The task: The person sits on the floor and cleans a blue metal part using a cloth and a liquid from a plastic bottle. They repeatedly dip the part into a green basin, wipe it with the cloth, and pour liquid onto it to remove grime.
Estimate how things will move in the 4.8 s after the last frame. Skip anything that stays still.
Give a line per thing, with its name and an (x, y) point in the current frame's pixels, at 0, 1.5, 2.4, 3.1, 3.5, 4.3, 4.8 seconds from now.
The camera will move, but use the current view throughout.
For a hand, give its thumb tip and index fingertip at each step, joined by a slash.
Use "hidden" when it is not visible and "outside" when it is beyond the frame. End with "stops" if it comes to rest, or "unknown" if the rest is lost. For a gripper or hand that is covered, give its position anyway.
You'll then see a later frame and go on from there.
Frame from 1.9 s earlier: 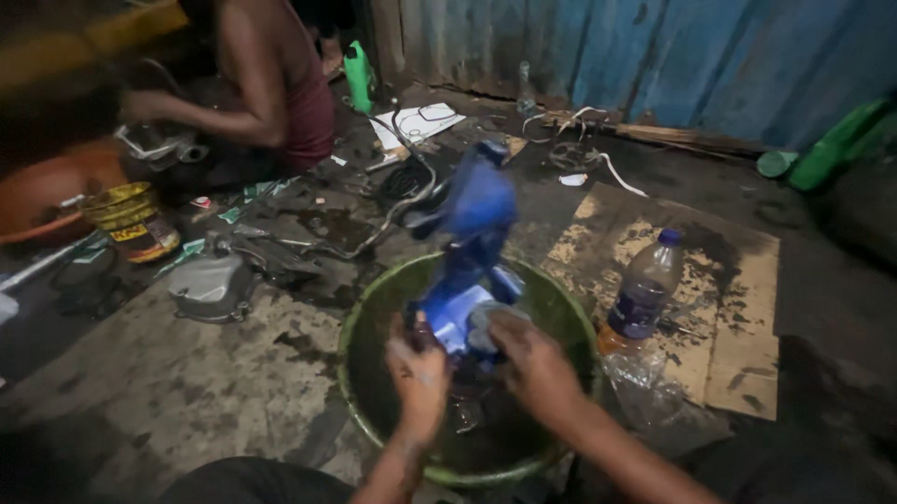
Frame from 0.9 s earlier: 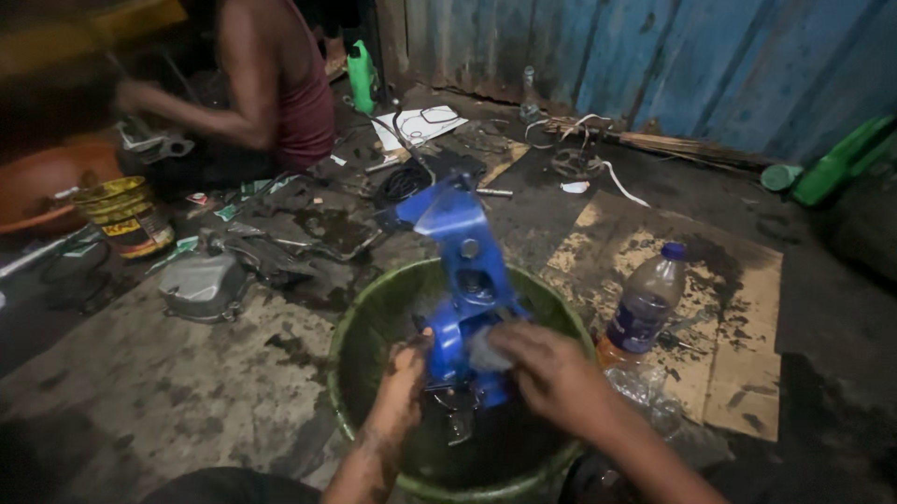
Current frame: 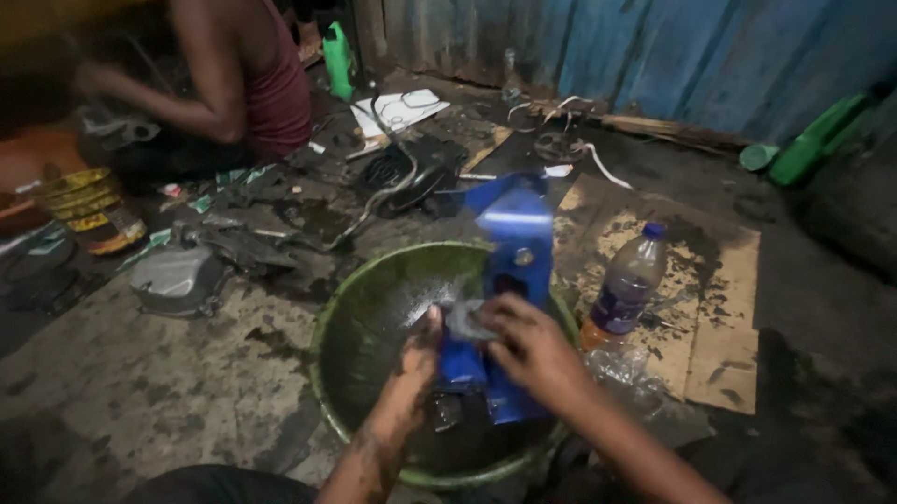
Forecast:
blue metal part: (507, 291) (503, 304) (433, 259) (487, 240) (355, 209) (402, 230) (436, 234)
grey cloth: (471, 319) (470, 339) (568, 291) (452, 314) (388, 445) (439, 359) (471, 353)
left hand: (429, 311)/(460, 319) (441, 319)/(443, 321) (368, 284)/(391, 285) (432, 279)/(457, 292) (328, 255)/(364, 252) (365, 276)/(361, 274) (392, 269)/(380, 267)
right hand: (490, 349)/(476, 318) (491, 356)/(475, 341) (576, 279)/(575, 270) (464, 329)/(471, 310) (416, 440)/(403, 427) (450, 373)/(443, 352) (473, 380)/(463, 356)

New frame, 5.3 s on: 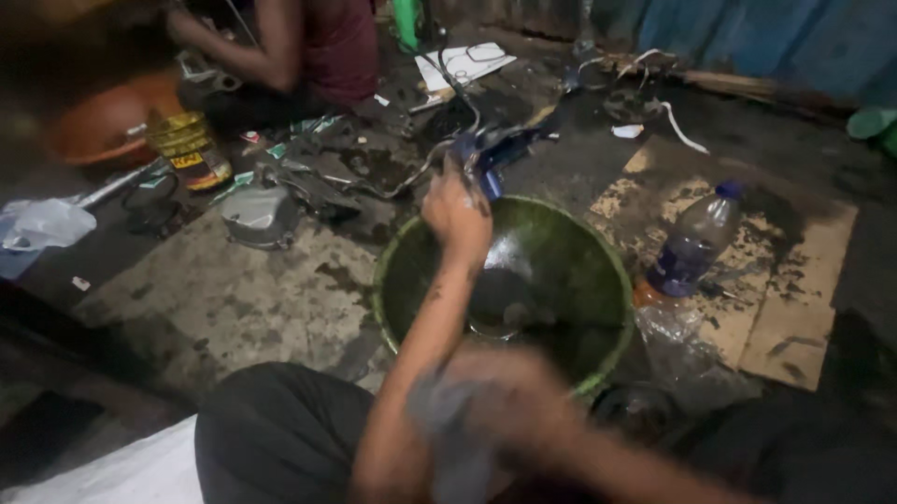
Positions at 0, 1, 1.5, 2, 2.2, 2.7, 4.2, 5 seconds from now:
blue metal part: (498, 151) (527, 170) (520, 172) (521, 201) (486, 207) (493, 223) (447, 222) (514, 271)
grey cloth: (448, 427) (429, 380) (452, 384) (493, 262) (524, 375) (450, 343) (610, 250) (620, 215)
left hand: (465, 176)/(452, 150) (491, 184)/(480, 154) (473, 200)/(458, 171) (473, 241)/(463, 220) (445, 242)/(430, 219) (452, 246)/(437, 228) (406, 253)/(438, 253) (450, 273)/(453, 276)
right hand: (476, 397)/(460, 380) (452, 409)/(436, 391) (477, 379)/(458, 350) (495, 291)/(495, 256) (523, 324)/(510, 305) (487, 353)/(473, 329) (641, 222)/(660, 218) (593, 247)/(607, 222)

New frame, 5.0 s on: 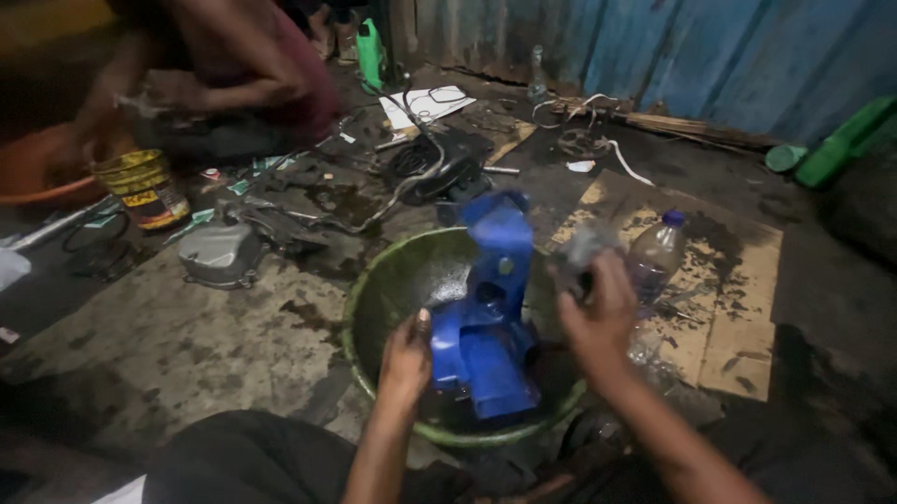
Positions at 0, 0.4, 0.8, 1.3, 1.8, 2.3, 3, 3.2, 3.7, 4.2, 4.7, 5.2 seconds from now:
blue metal part: (488, 308) (480, 357) (503, 343) (505, 348) (495, 333) (505, 333) (494, 365) (487, 370) (473, 376) (466, 368) (479, 352) (493, 312)
grey cloth: (583, 252) (501, 284) (611, 286) (560, 258) (540, 260) (667, 250) (568, 311) (560, 323) (553, 341) (543, 328) (687, 274) (464, 349)
left hand: (424, 313)/(427, 316) (434, 326)/(422, 319) (445, 334)/(439, 337) (447, 339)/(438, 333) (433, 324)/(419, 322) (438, 324)/(431, 326) (442, 341)/(433, 330) (431, 340)/(422, 335) (421, 344)/(413, 338) (391, 362)/(413, 333) (410, 335)/(402, 334) (416, 325)/(407, 323)
right hand: (561, 284)/(571, 259) (517, 319)/(496, 300) (611, 255)/(624, 260) (546, 288)/(567, 269) (565, 285)/(570, 280) (677, 229)/(688, 237) (561, 304)/(575, 262) (564, 305)/(562, 293) (559, 331)/(554, 320) (557, 306)/(544, 294) (693, 241)/(698, 229) (485, 375)/(477, 344)

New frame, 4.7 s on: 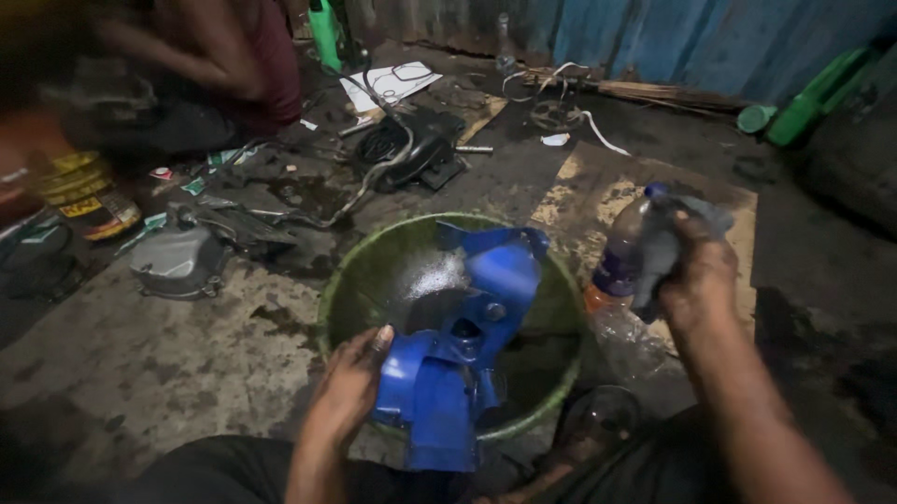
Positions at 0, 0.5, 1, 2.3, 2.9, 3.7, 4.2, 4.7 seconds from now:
blue metal part: (462, 343) (474, 299) (453, 308) (468, 323) (457, 324) (428, 276) (445, 280) (459, 284)
grey cloth: (673, 245) (446, 343) (694, 196) (475, 316) (458, 321) (629, 237) (585, 247) (511, 309)
left hand: (387, 332)/(380, 330) (392, 320)/(384, 318) (378, 314)/(397, 319) (411, 331)/(409, 333) (406, 331)/(402, 329) (367, 315)/(393, 327) (377, 315)/(378, 323) (388, 319)/(376, 313)
right hand: (679, 209)/(682, 196) (471, 368)/(459, 337) (674, 206)/(706, 177) (500, 338)/(491, 299) (481, 350)/(465, 309) (611, 224)/(624, 210) (577, 253)/(596, 235) (512, 293)/(508, 287)

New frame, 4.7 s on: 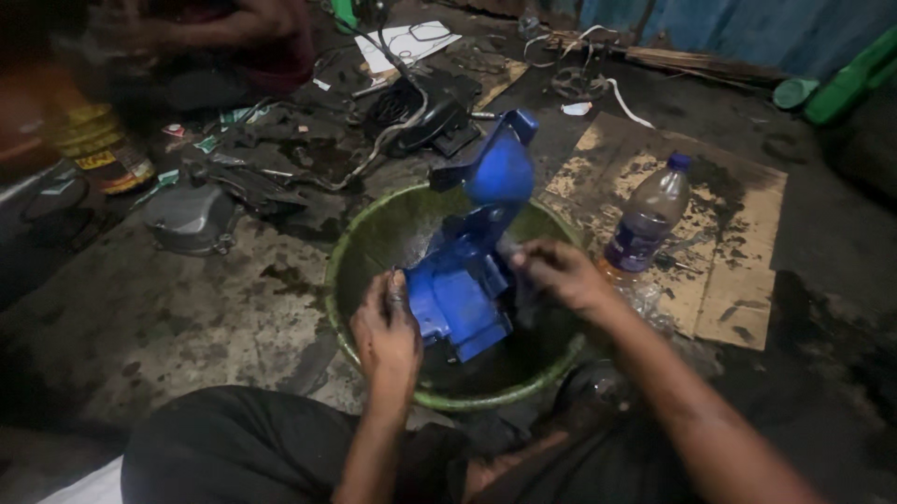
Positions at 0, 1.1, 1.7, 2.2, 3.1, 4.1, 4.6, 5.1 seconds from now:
blue metal part: (469, 249) (484, 252) (483, 255) (468, 258) (467, 251) (417, 220) (373, 204) (369, 207)
grey cloth: (521, 277) (517, 292) (515, 298) (496, 301) (501, 285) (498, 264) (502, 248) (467, 274)
left hand: (397, 280)/(386, 275) (397, 275)/(391, 269) (400, 271)/(397, 263) (379, 268)/(368, 266) (383, 274)/(375, 275) (345, 271)/(346, 274) (314, 277)/(322, 274) (319, 278)/(324, 277)
right hand: (524, 261)/(520, 255) (520, 275)/(518, 259) (521, 286)/(526, 275) (504, 286)/(509, 259) (507, 274)/(507, 271) (533, 277)/(526, 256) (511, 270)/(517, 256) (480, 321)/(465, 294)

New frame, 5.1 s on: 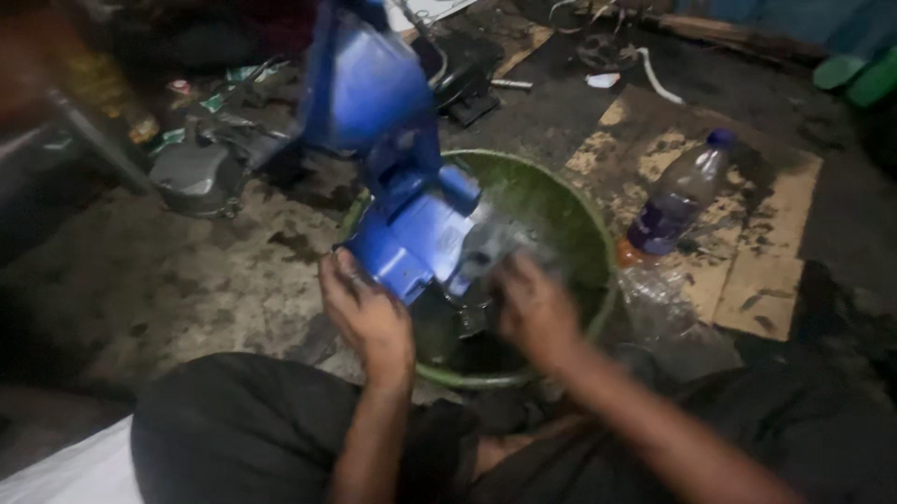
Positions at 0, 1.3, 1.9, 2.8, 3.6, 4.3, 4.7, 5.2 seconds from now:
blue metal part: (397, 179) (395, 183) (413, 195) (444, 207) (439, 250) (461, 246) (431, 220) (404, 219)
grey cloth: (493, 255) (605, 189) (448, 294) (568, 262) (591, 237) (528, 221) (544, 244) (522, 247)
left hand: (343, 251)/(347, 251) (341, 255)/(364, 258) (371, 269)/(396, 265) (393, 250)/(426, 254) (436, 279)/(479, 288) (459, 281)/(473, 286) (418, 259)/(433, 271) (392, 265)/(407, 272)
right hand: (504, 305)/(490, 276) (607, 209)/(612, 210) (483, 310)/(482, 299) (581, 227)/(587, 208) (614, 212)/(633, 187) (538, 283)/(534, 260) (569, 253)/(584, 237) (557, 280)/(563, 275)

